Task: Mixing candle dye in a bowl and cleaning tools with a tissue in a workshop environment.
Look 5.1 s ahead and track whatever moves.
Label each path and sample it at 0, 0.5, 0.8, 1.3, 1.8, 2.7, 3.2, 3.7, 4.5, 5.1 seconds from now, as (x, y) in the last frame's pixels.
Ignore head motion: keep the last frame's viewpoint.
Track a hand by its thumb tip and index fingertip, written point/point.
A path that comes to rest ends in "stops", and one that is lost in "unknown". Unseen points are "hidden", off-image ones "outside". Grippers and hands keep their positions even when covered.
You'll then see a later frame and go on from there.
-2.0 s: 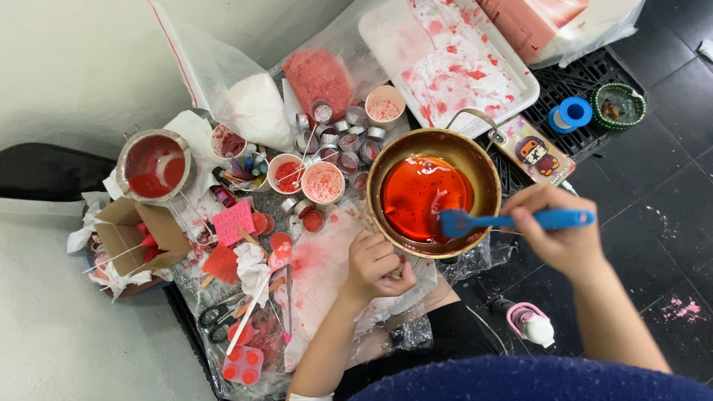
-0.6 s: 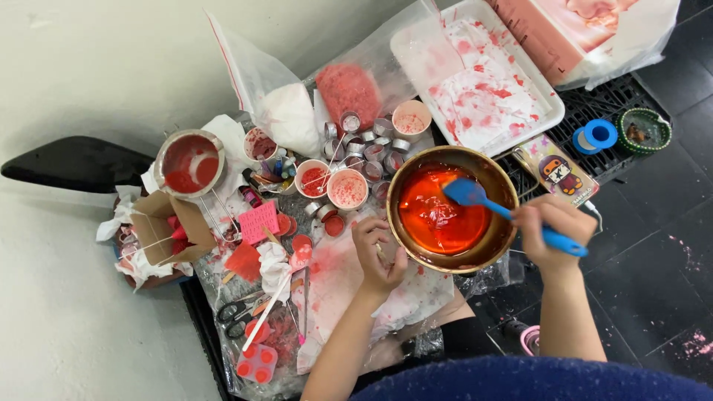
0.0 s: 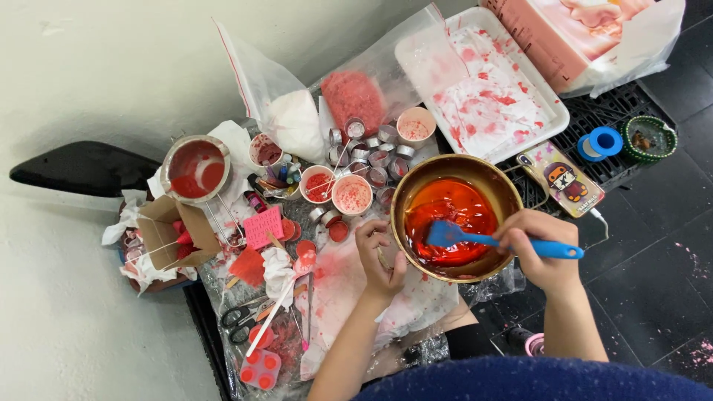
blue silicone spatula: (500, 242) (522, 186) (493, 164) (452, 170) (454, 166) (447, 186) (444, 193) (450, 214) (453, 232) (447, 243)
left hand: (402, 251)/(385, 241) (394, 247)/(379, 227) (396, 251)/(381, 232) (401, 255)/(383, 235) (397, 255)/(380, 240) (393, 253)/(379, 235) (397, 255)/(381, 237) (394, 254)/(378, 235) (399, 252)/(383, 235) (400, 252)/(383, 237)
right hand: (511, 226)/(506, 241) (520, 182)/(521, 176) (492, 162)/(492, 160) (452, 169)/(452, 164) (453, 163)/(453, 162) (446, 185)/(442, 185) (437, 194)/(438, 196) (452, 224)/(452, 222) (452, 244)/(452, 243) (437, 255)/(440, 249)

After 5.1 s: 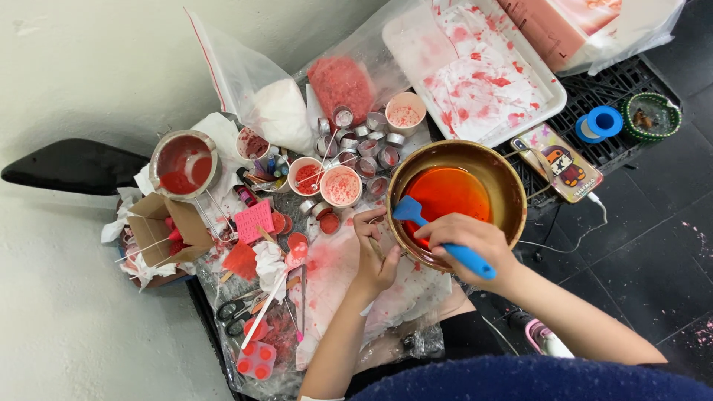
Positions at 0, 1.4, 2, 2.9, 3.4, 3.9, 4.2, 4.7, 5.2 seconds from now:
blue silicone spatula: (441, 237) (500, 234) (507, 213) (481, 165) (461, 164) (438, 193) (437, 211) (431, 221) (448, 217)
right hand: (431, 249)/(434, 244) (503, 235)/(521, 240) (518, 211)/(508, 219) (477, 173)/(479, 166) (466, 170)/(461, 167) (442, 202)/(436, 198) (445, 226)/(436, 221) (433, 241)/(422, 231) (459, 232)/(446, 230)

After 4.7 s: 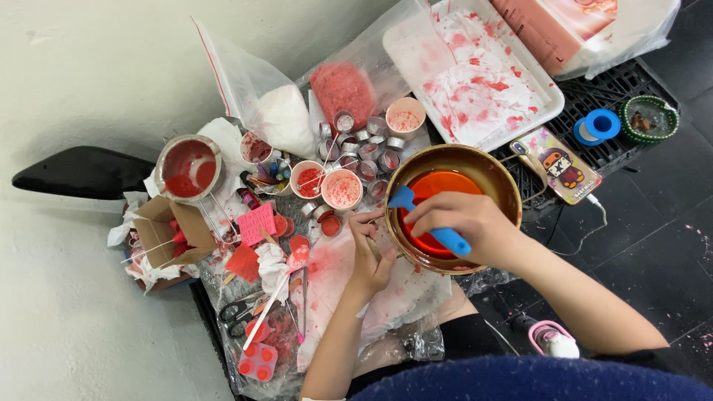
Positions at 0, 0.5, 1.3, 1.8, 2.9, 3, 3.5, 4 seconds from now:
blue silicone spatula: (428, 222) (445, 218) (464, 237) (499, 246) (564, 225) (556, 220) (528, 198) (538, 207)
brass-colored metal pot with handles: (453, 209) (453, 208) (454, 210) (455, 212) (456, 206) (455, 206) (440, 201) (443, 200)
left hand: (393, 248)/(375, 231) (393, 249)/(375, 232) (393, 249)/(375, 231) (394, 247)/(377, 232) (410, 252)/(384, 237) (417, 257)/(388, 245) (418, 256)/(386, 251) (412, 253)/(383, 255)
right hand: (430, 241)/(419, 232) (455, 232)/(442, 230) (463, 246)/(465, 247) (505, 235)/(504, 260) (565, 220)/(569, 216) (543, 230)/(562, 217) (516, 218)/(527, 201) (537, 196)/(537, 197)

